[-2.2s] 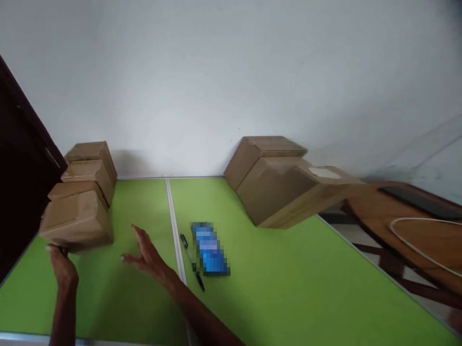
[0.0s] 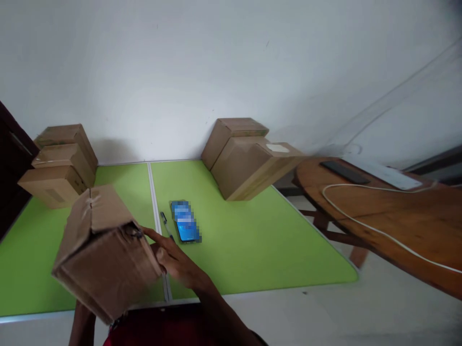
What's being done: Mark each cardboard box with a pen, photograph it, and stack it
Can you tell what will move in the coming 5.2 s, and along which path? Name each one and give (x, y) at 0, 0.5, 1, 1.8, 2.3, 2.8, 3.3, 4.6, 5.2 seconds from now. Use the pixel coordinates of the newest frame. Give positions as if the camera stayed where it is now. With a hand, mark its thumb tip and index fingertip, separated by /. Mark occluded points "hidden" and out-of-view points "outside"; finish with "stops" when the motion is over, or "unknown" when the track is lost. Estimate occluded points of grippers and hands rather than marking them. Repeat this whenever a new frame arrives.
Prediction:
taped cardboard box with torn corner: (107, 255) (116, 238) (134, 248) (138, 245) (139, 245) (137, 250) (140, 247) (136, 251) (124, 267)
pen with black cap: (167, 228) (167, 228) (166, 225) (166, 222) (204, 221) (180, 230) (177, 200) (155, 232) (155, 232)
smartphone: (186, 221) (186, 221) (186, 221) (186, 221) (186, 221) (186, 221) (186, 221) (194, 230) (164, 254)
right hand: (147, 252)/(132, 227) (136, 247)/(140, 237) (141, 215)/(137, 210) (169, 236)/(170, 236) (176, 212)/(174, 217) (151, 223)/(145, 224) (165, 208)/(166, 216) (186, 230)/(183, 229) (175, 294)/(150, 244)

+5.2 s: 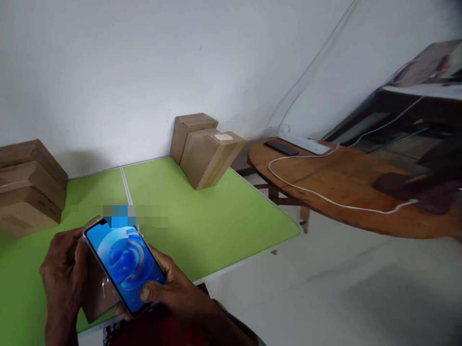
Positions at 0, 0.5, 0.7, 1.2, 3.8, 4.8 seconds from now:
taped cardboard box with torn corner: (97, 286) (111, 266) (111, 266) (104, 261) (236, 180) (236, 180)
cardboard box with round dark mark: (27, 211) (27, 211) (27, 211) (27, 211) (32, 221) (105, 276)
smartphone: (124, 263) (157, 218) (158, 220) stops
left hand: (85, 237)/(89, 234) (86, 235)/(90, 228) (86, 236)/(92, 228) (58, 242)/(81, 221) (3, 216)/(8, 218) (102, 289)/(70, 231)
right hand: (138, 299)/(120, 255) (159, 213)/(160, 223) (160, 217)/(164, 228) (126, 292)/(127, 232) (61, 233)/(71, 211) (128, 231)/(122, 248)

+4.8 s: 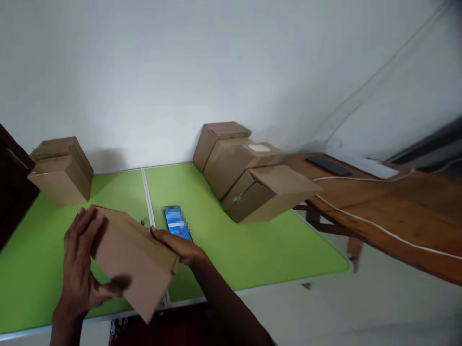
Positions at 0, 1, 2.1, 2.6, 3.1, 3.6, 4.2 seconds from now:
cardboard box with round dark mark: (134, 261) (142, 266) (94, 278) (118, 276) (149, 280) (146, 277) (100, 271)
pen with black cap: (144, 225) hidden (149, 232) (162, 226) (159, 248) (167, 228) (147, 231)
left hand: (125, 275)/(103, 217) (123, 245)/(109, 228) (81, 269)/(76, 264) (99, 269)/(93, 264) (138, 260)/(124, 241) (129, 261)/(117, 245) (91, 270)/(80, 260)
right hand: (150, 227)/(141, 242) (161, 221)/(150, 221) (147, 242)/(150, 234) (140, 229)/(142, 231) (138, 247)/(134, 247) (145, 228)/(146, 230) (148, 237)/(148, 235)

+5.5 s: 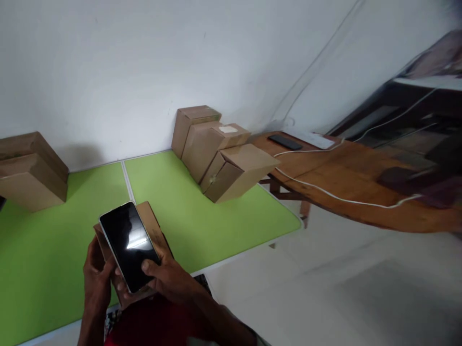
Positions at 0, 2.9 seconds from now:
cardboard box with round dark mark: (137, 252) (237, 206)
smartphone: (130, 246) (165, 216)
left hand: (117, 248)/(105, 235) (211, 234)/(190, 207)
right hand: (135, 265)/(124, 250) (236, 218)/(229, 203)

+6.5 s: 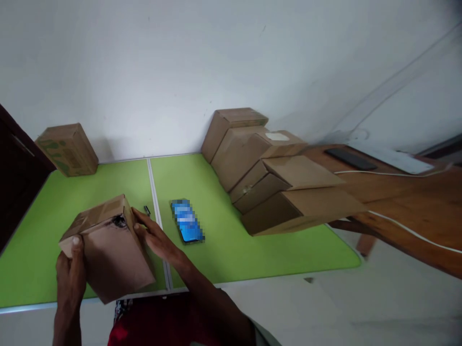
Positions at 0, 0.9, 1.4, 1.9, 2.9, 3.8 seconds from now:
plain cardboard box with corner hole: (108, 251) (135, 260) (124, 254) (123, 259) (122, 268) (118, 258)
pen with black cap: (148, 211) (148, 211) (148, 211) (152, 216) (157, 225) hidden
left hand: (81, 234)/(88, 243) (129, 220)/(106, 217) unknown
right hand: (131, 225)/(126, 208) (131, 227)/(141, 205) (119, 226)/(129, 208) (146, 225)/(151, 220) (140, 224)/(134, 228) unknown

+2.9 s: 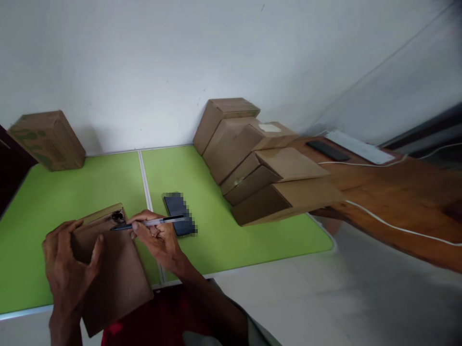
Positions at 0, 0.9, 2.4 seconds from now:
plain cardboard box with corner hole: (112, 271) (107, 260) (110, 283)
smartphone: (180, 213) (180, 213) (132, 243)

